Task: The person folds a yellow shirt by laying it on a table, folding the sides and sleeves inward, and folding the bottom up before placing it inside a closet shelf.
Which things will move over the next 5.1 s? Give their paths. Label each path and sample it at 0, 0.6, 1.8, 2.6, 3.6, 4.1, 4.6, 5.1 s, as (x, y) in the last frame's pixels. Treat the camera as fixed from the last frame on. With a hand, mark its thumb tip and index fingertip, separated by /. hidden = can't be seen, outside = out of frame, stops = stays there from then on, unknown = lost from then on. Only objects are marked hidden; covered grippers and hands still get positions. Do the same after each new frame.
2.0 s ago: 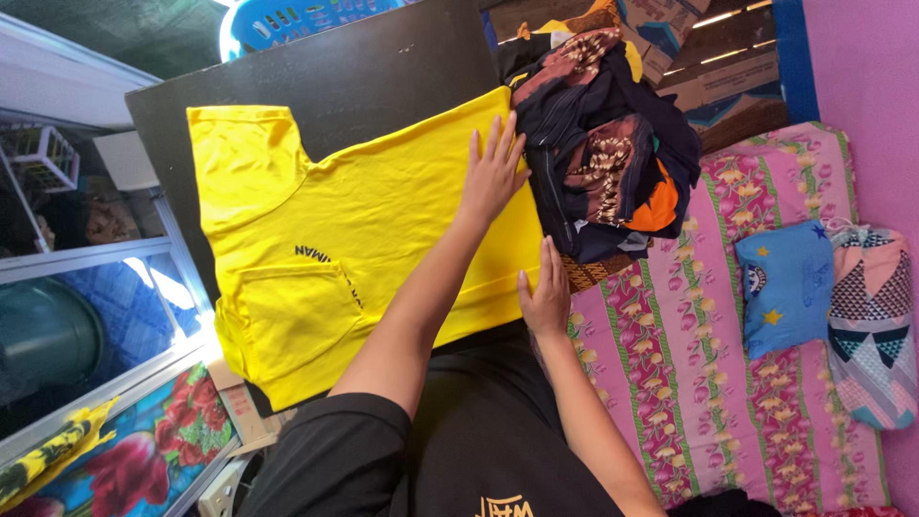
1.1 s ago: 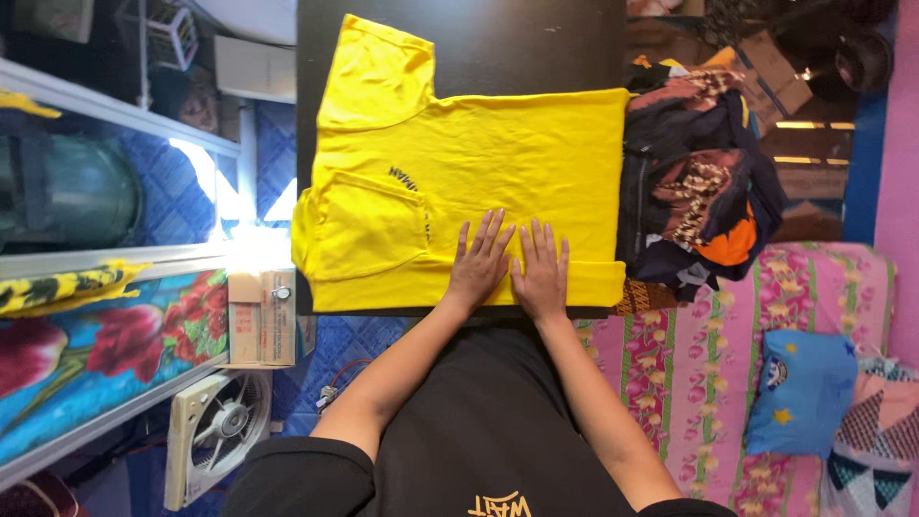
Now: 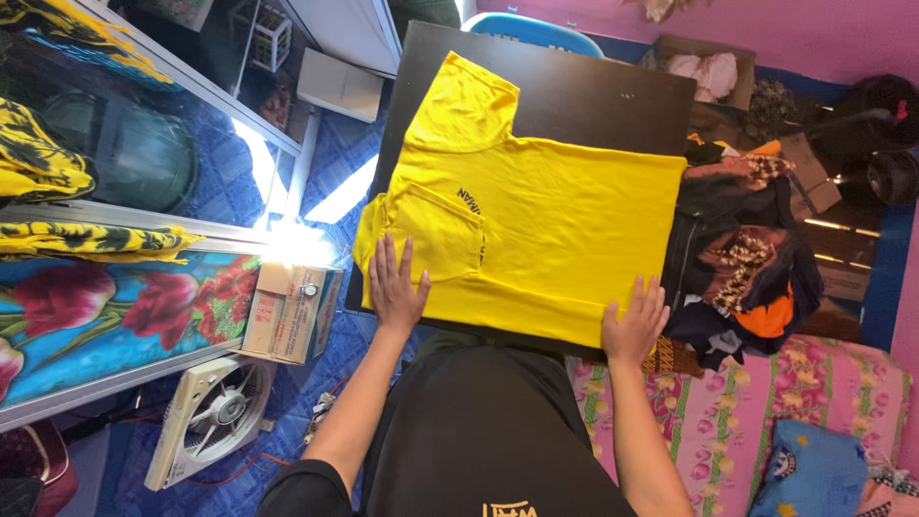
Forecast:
yellow shirt: (520, 234) (520, 234) (507, 216) (508, 220) (508, 237) (513, 247) (518, 254) (517, 256)
left hand: (426, 272)/(407, 238) (449, 208)/(424, 175) (469, 203)/(436, 148) (472, 205)/(439, 149) (425, 154)/(447, 166) (394, 135)/(434, 151) (420, 149)/(414, 166) (413, 156)/(407, 170)
right hand: (614, 303)/(641, 278) (545, 203)/(558, 174) (472, 96)/(474, 72) (455, 105)/(467, 97) (454, 170)/(462, 167) (449, 222)/(444, 210) (440, 261)/(429, 249) (438, 271)/(427, 260)

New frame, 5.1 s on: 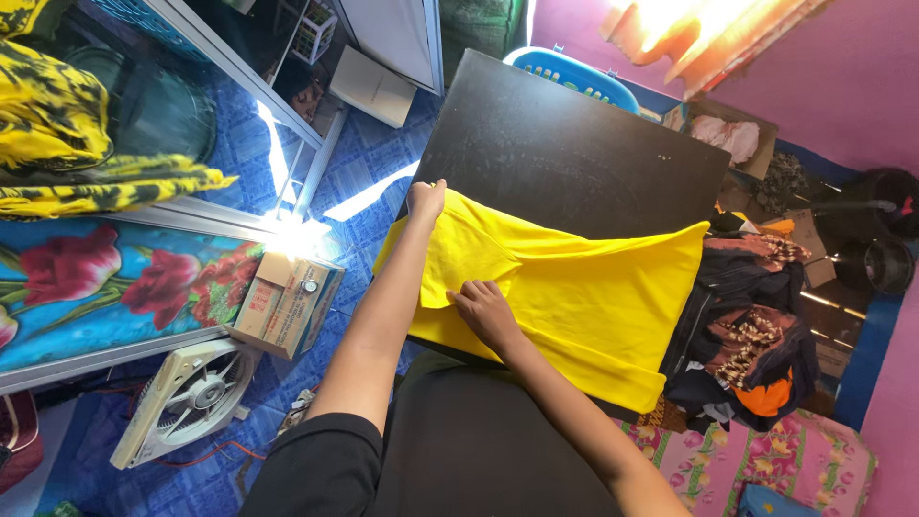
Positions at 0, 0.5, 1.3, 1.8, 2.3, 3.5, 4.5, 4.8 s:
left hand: (444, 179)/(435, 190) (442, 176)/(428, 186) (438, 179)/(430, 188) (435, 179)/(426, 186) (442, 194)/(423, 176) (413, 295)/(404, 288) (502, 279)/(498, 267) (540, 269)/(540, 252)
right hand: (458, 307)/(449, 295) (458, 314)/(445, 298) (481, 306)/(475, 296) (480, 325)/(476, 307) (480, 308)/(477, 299) (482, 313)/(478, 306) (585, 285)/(584, 279) (641, 265)/(642, 264)

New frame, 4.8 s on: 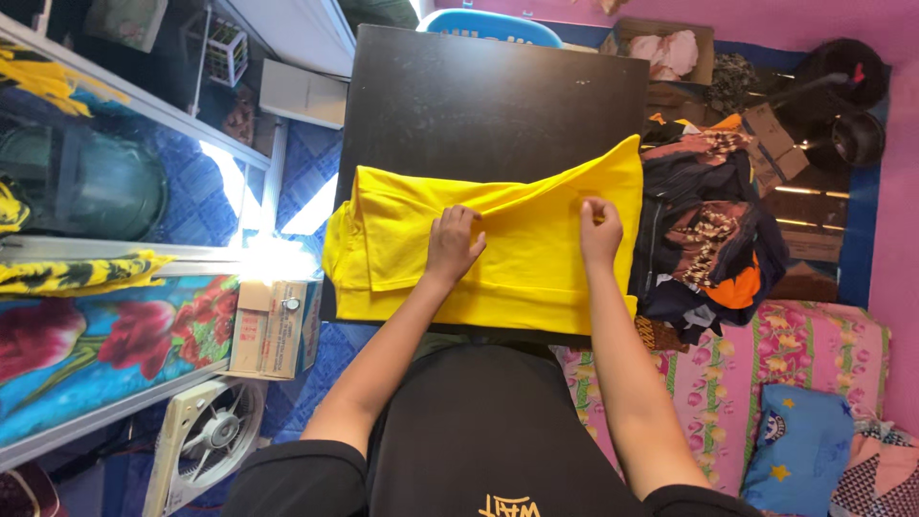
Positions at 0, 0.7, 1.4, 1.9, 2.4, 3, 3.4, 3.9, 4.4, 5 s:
left hand: (483, 236)/(477, 219) (502, 219)/(498, 206) (499, 225)/(497, 215) (496, 229)/(497, 220) (498, 229)/(497, 219) (364, 165)/(354, 172) (359, 167)/(353, 175) (350, 161)/(347, 172) (361, 168)/(346, 171) (502, 220)/(497, 186)
right hand: (586, 204)/(588, 202) (586, 157)/(604, 160) (639, 191)/(637, 190) (636, 226)/(649, 219) (647, 222)/(649, 225) (645, 202)/(648, 198) (643, 205)/(637, 200) (644, 208)/(639, 202) (637, 216)/(646, 201) (502, 222)/(515, 185)

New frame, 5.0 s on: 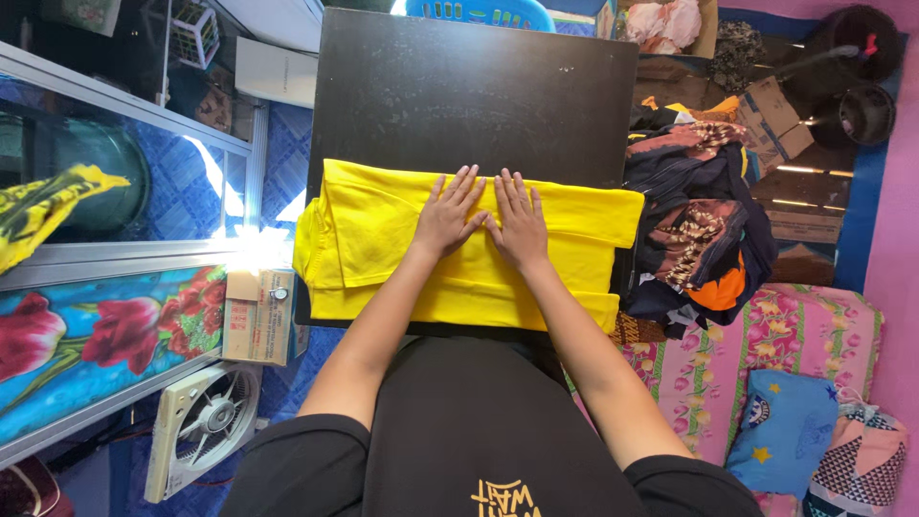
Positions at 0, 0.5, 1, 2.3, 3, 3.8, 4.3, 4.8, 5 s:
left hand: (485, 214)/(480, 178) (436, 199)/(425, 164) (387, 176)/(362, 146) (434, 211)/(433, 202) (442, 200)/(437, 191) (441, 195)/(435, 190) (451, 201)/(448, 195) (452, 202)/(457, 191) (454, 204)/(455, 193)
right hand: (486, 216)/(499, 178) (550, 213)/(577, 180) (589, 214)/(626, 187) (621, 227)/(622, 222) (619, 221)/(617, 218) (625, 209)/(622, 207) (621, 212)/(620, 211) (619, 211)/(618, 209) (619, 204)/(618, 209)

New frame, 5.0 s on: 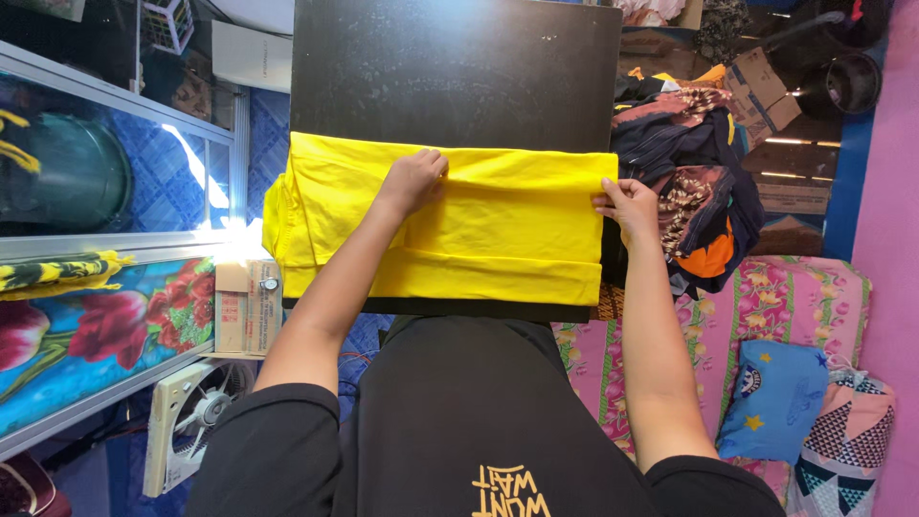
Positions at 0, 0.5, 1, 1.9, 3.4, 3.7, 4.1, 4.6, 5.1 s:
left hand: (440, 187)/(440, 175) (457, 184)/(457, 178) (474, 179)/(465, 170) (461, 183)/(458, 149) (420, 197)/(417, 184) (424, 199)/(418, 186) (430, 198)/(430, 186) (448, 195)/(446, 186) (449, 184)/(446, 169)
right hand: (607, 181)/(606, 186) (608, 186)/(615, 184) (601, 186)/(615, 159) (550, 192)/(575, 159) (501, 204)/(513, 168) (500, 205)/(513, 167) (493, 209)/(507, 170) (481, 205)/(494, 166) (465, 201)/(473, 163)

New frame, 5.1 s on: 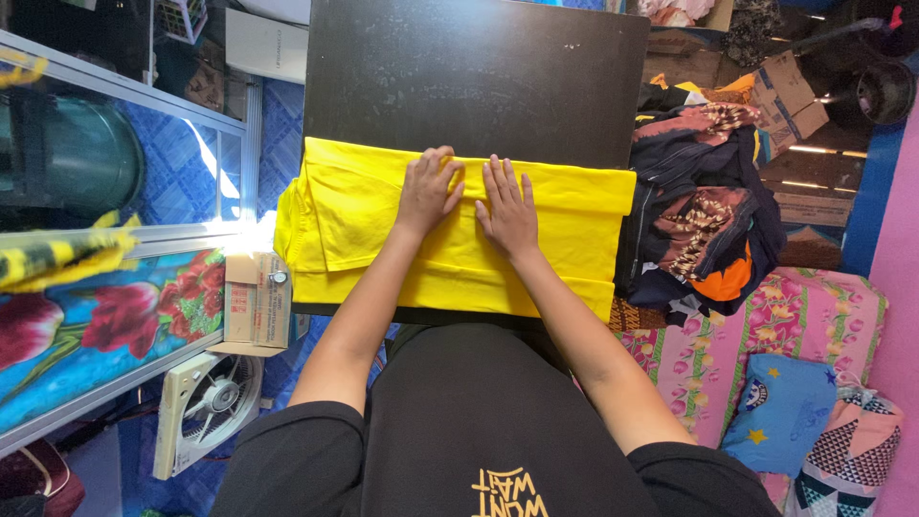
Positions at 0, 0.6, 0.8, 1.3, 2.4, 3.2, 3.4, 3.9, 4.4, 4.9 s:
left hand: (461, 186)/(458, 171) (394, 170)/(373, 136) (372, 160)/(335, 131) (362, 155)/(315, 130) (445, 199)/(443, 188) (447, 203)/(445, 192) (447, 203)/(446, 192) (448, 201)/(446, 189) (377, 164)/(350, 135) (472, 188)/(466, 149)
right hand: (477, 203)/(487, 165) (543, 203)/(571, 169) (570, 198)/(606, 168) (615, 183)/(619, 173) (493, 207)/(463, 200) (536, 191)/(501, 178) (575, 197)/(546, 181) (658, 199)/(634, 183) (635, 187)/(646, 177) (510, 191)/(522, 155)

